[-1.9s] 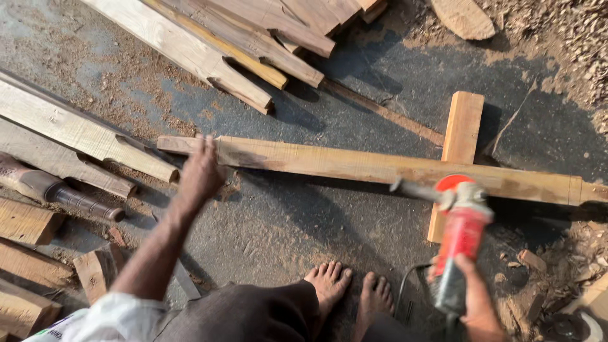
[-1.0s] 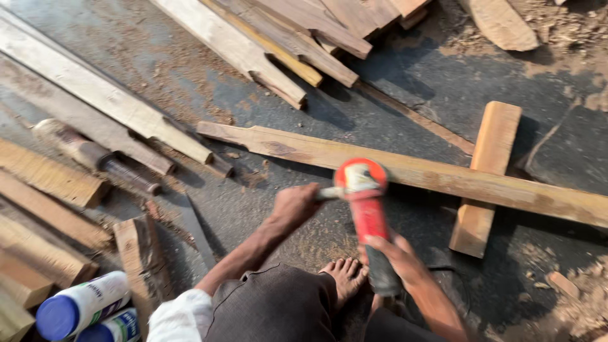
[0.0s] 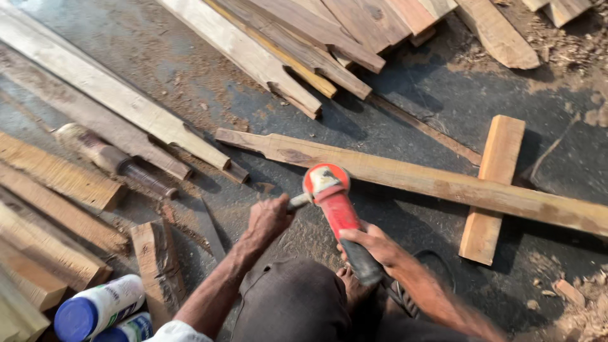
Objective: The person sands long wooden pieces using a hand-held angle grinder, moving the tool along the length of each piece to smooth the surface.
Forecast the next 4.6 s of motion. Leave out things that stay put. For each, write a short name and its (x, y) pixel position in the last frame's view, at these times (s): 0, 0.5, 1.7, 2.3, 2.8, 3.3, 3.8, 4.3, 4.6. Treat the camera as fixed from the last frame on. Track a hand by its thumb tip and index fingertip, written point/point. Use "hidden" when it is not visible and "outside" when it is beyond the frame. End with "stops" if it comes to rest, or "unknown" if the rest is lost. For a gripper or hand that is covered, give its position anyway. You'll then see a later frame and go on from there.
red angle grinder: (339, 217) (422, 242) (505, 272) (558, 286) (528, 265) outside (459, 237) (426, 243) (420, 246)
long wooden piece with tapered ends: (427, 181) (427, 181) (427, 181) (423, 185) (415, 179) (372, 166) (378, 163) stops
left hand: (296, 207)/(289, 206) (367, 215)/(362, 212) (445, 228)/(434, 224) (493, 228)/(487, 205) (416, 199)/(430, 159) (403, 196)/(416, 168) (373, 198)/(383, 168) (327, 180)/(326, 147) (326, 181)/(324, 147)
right hand: (346, 233)/(343, 231) (430, 264)/(418, 260) (507, 298)/(489, 289) (556, 308)/(532, 297) (521, 288)/(497, 279) (594, 294)/(557, 286) (457, 259)/(447, 253) (428, 267)/(417, 260) (420, 268)/(408, 261)

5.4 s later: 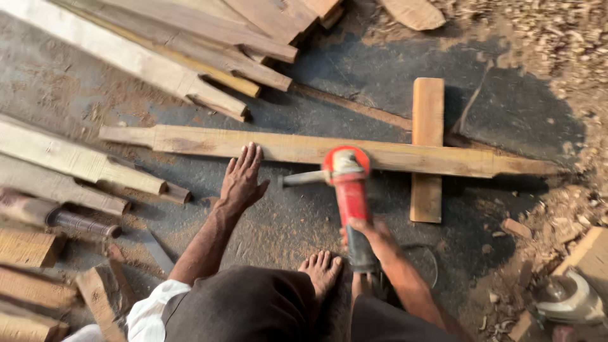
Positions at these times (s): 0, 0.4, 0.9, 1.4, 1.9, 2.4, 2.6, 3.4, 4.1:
red angle grinder: (351, 203) (432, 211) outside (507, 244) (485, 226) (477, 222) (463, 219) (467, 214) (464, 211)
long wooden piece with tapered ends: (321, 151) (335, 146) (323, 148) (261, 145) (263, 145) (261, 146) (255, 147) (250, 145) (256, 144)
left hand: (267, 183)/(257, 149) (281, 173)/(264, 138) (389, 175)/(403, 135) (300, 163)/(306, 151) (306, 166)/(311, 145) (306, 165)/(310, 148) (305, 164)/(306, 151) (302, 160)/(299, 152) (305, 160)/(307, 147)
right hand: (354, 224)/(349, 223) (432, 227)/(413, 231) outside/(578, 277) (513, 264)/(483, 252) (482, 239)/(456, 237) (472, 237)/(450, 235) (461, 233)/(441, 229) (456, 228)/(441, 223) (451, 226)/(440, 221)

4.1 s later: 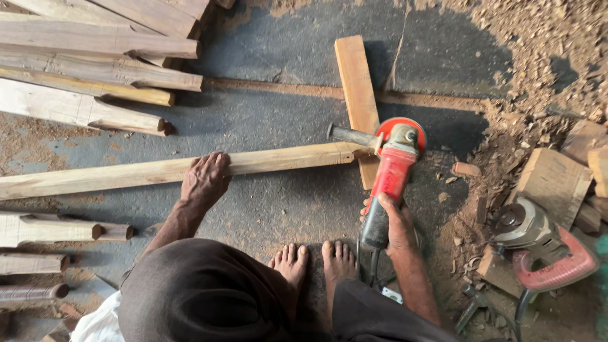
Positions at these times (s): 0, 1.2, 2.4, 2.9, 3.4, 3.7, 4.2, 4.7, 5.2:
red angle grinder: (390, 178) (385, 176) (375, 157) (380, 159) (394, 165) (396, 175) (384, 175) (391, 172) (382, 170)
long wooden piece with tapered ends: (171, 171) (169, 167) (166, 166) (169, 167) (153, 168) (162, 168) (169, 165) (166, 165) (163, 165)
left hand: (230, 171)/(225, 157) (232, 169)/(222, 161) (244, 172)/(223, 144) (234, 166)/(227, 150) (247, 168)/(237, 152) (251, 167)/(238, 148) (253, 169)/(241, 147) stops
right hand: (381, 197)/(374, 192) (378, 195)/(373, 187) (367, 158)/(345, 174) (375, 163)/(360, 173) (393, 179)/(377, 185) (396, 191)/(380, 193) (382, 192)/(370, 192) (378, 193)/(375, 186) (373, 188)/(366, 186)

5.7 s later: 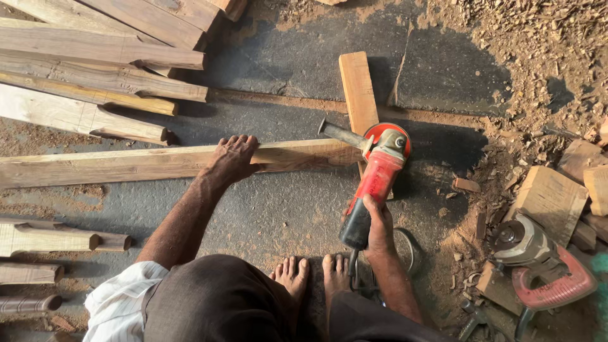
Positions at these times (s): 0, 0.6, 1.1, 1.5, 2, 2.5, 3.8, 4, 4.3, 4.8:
red angle grinder: (375, 181) (373, 183) (371, 183) (425, 182) (425, 177) (450, 175) (415, 192) (420, 190) (414, 190) (405, 192)
long wooden piece with tapered ends: (176, 162) (179, 162) (181, 161) (197, 168) (198, 168) (198, 169) (187, 173) stops
left hand: (265, 171)/(256, 146) (266, 172)/(259, 146) (267, 171)/(260, 148) (270, 175)/(260, 155) (270, 173)/(261, 153) (265, 173)/(261, 151) (255, 181)/(260, 157) (257, 180)/(261, 157) (255, 180)/(260, 157) (260, 181)/(260, 157)
right hand: (370, 198)/(363, 194) (367, 202)/(352, 203) (369, 202)/(357, 200) (420, 195)/(400, 198) (419, 193)/(405, 192) (449, 187)/(427, 191) (412, 204)/(397, 204) (417, 203)/(405, 203) (407, 205)/(396, 206) (398, 205)/(388, 204)

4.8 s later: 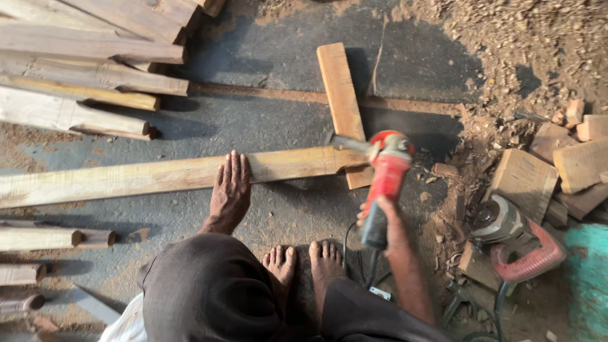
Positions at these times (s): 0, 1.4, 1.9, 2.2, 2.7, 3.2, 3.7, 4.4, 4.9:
red angle grinder: (386, 184) (379, 200) (367, 199) (389, 195) (379, 196) (400, 194) (414, 191) (395, 197) (387, 199)
long wooden piece with tapered ends: (161, 176) (165, 182) (163, 184) (167, 186) (166, 183) (166, 181) (175, 180) (168, 181) (162, 184)
left hand: (242, 181)/(241, 156) (274, 191)/(253, 160) (274, 188)/(256, 158) (269, 186)/(257, 159) (266, 182)/(258, 165) (269, 183)/(261, 165) (273, 183)/(262, 163) (271, 182)/(260, 166) (265, 184)/(256, 168)
right hand: (379, 197)/(370, 197) (376, 217)/(362, 216) (366, 216)/(353, 216) (385, 208)/(372, 208) (373, 212)/(362, 213) (396, 207)/(379, 209) (409, 203)/(389, 207) (391, 213)/(380, 210) (383, 214)/(367, 216)

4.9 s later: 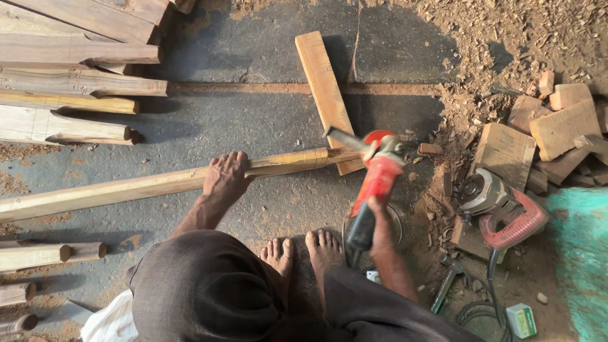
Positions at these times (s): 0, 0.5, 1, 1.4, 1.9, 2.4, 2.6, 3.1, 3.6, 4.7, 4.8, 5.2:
red angle grinder: (376, 185) (362, 184) (370, 189) (416, 179) (383, 177) (391, 169) (363, 181) (434, 178) (363, 201) (380, 187) (363, 194) (392, 186)
long wooden piece with tapered ends: (147, 186) (139, 180) (155, 178) (158, 177) (158, 181) (150, 181) (149, 184) (160, 180) (160, 189) (150, 186) stops
left hand: (254, 178)/(244, 163) (255, 175)/(247, 160) (256, 176)/(248, 161) (254, 177)/(246, 160) (257, 177)/(246, 160) (255, 176)/(246, 159) (255, 178)/(246, 162) (249, 174)/(238, 164) (246, 173)/(240, 169) (237, 183)/(241, 161) (235, 184)/(242, 160) (240, 186)/(245, 160)
right hand: (374, 200)/(357, 203) (358, 200)/(343, 205) (368, 210)/(353, 209) (415, 194)/(395, 196) (381, 194)/(368, 196) (386, 185)/(373, 184) (361, 201)/(352, 198) (433, 192)/(411, 191) (365, 220)/(351, 220) (380, 202)/(363, 203) (365, 209)/(354, 207) (388, 197)/(370, 201)

